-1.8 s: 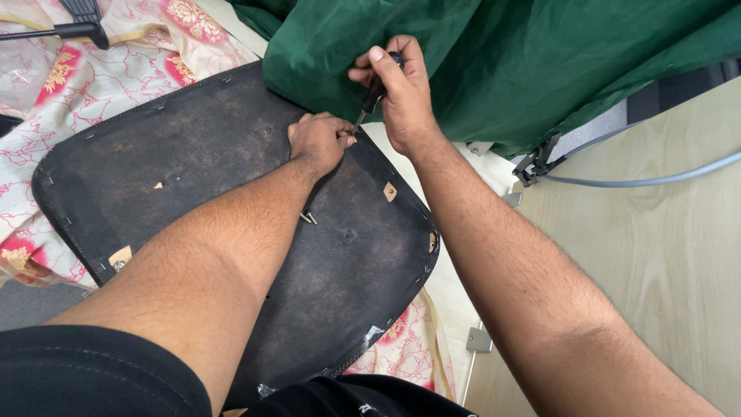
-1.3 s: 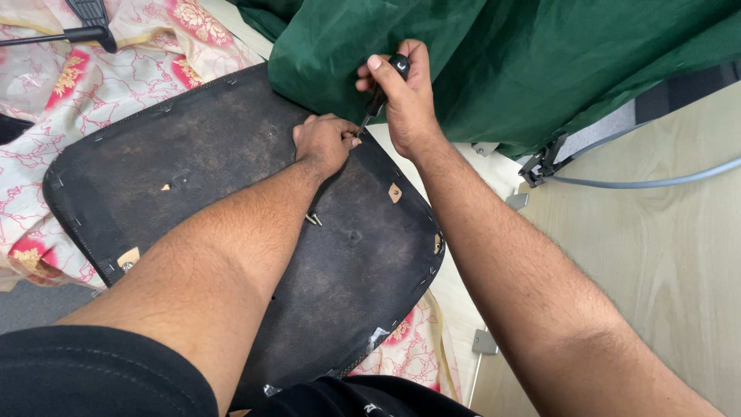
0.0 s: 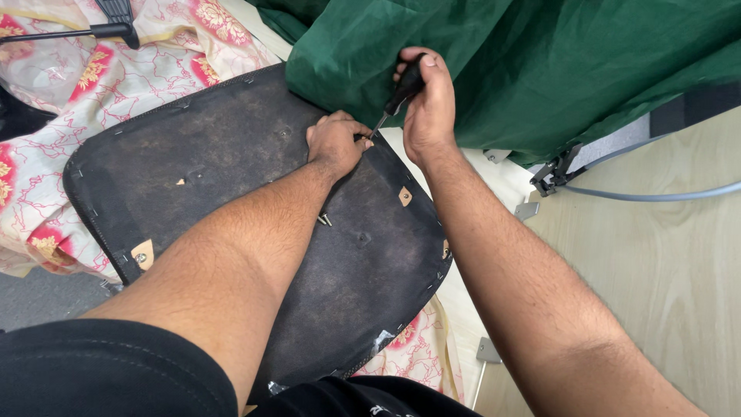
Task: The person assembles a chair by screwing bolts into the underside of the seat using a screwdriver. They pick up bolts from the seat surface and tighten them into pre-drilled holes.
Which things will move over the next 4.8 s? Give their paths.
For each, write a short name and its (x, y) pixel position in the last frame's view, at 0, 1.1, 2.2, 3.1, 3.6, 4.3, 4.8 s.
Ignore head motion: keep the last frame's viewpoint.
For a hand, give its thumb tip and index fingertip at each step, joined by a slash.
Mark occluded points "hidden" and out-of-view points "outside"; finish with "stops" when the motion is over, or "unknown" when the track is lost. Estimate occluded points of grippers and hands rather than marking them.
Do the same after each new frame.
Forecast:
black-handled screwdriver: (398, 98) (391, 98) (385, 100) (387, 105) (447, 158) (416, 235) (437, 246)
silver bolt: (368, 138) (368, 138) (368, 141) (365, 142) (379, 149) stops
left hand: (369, 144)/(370, 135) (369, 144)/(368, 135) (367, 146)/(366, 137) (365, 147)/(365, 138) (315, 179)/(322, 166) (313, 215)/(313, 197) (341, 212)/(342, 209)
right hand: (423, 59)/(412, 53) (408, 59)/(407, 52) (400, 58)/(390, 49) (398, 63)/(395, 60) (494, 150)/(491, 148) (475, 235)/(458, 233) (498, 254)/(479, 250)

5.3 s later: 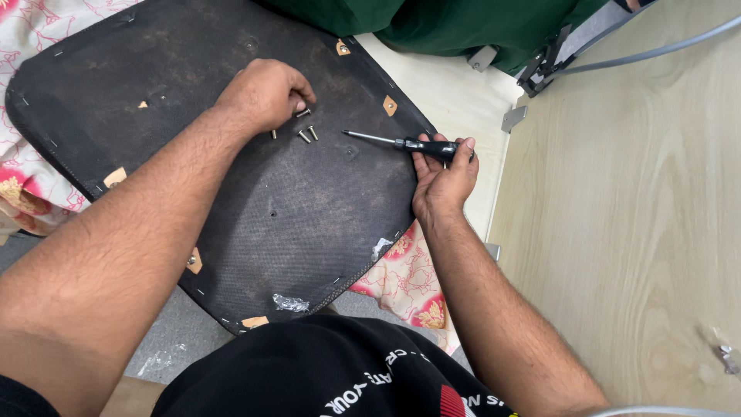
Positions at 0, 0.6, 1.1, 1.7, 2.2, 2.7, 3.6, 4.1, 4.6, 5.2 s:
black-handled screwdriver: (413, 145) (409, 147) (413, 147) (413, 148) (454, 107) (461, 57) (452, 54) stops
silver bolt: (303, 112) (353, 106) (392, 101) (394, 105) (397, 103) (398, 99) (398, 100) (399, 96) stops
left hand: (305, 102)/(312, 99) (358, 90)/(361, 89) (396, 96)/(397, 95) (398, 103)/(398, 102) (400, 107)/(401, 102) (401, 106)/(402, 96) (400, 110)/(400, 100) (402, 108)/(399, 98) stops
right hand: (475, 142)/(457, 144) (470, 142)/(453, 144) (472, 142)/(453, 144) (470, 141)/(455, 143) (477, 93)/(508, 83) (468, 38)/(518, 1) (469, 32)/outside (478, 8)/outside (485, 2)/outside outside

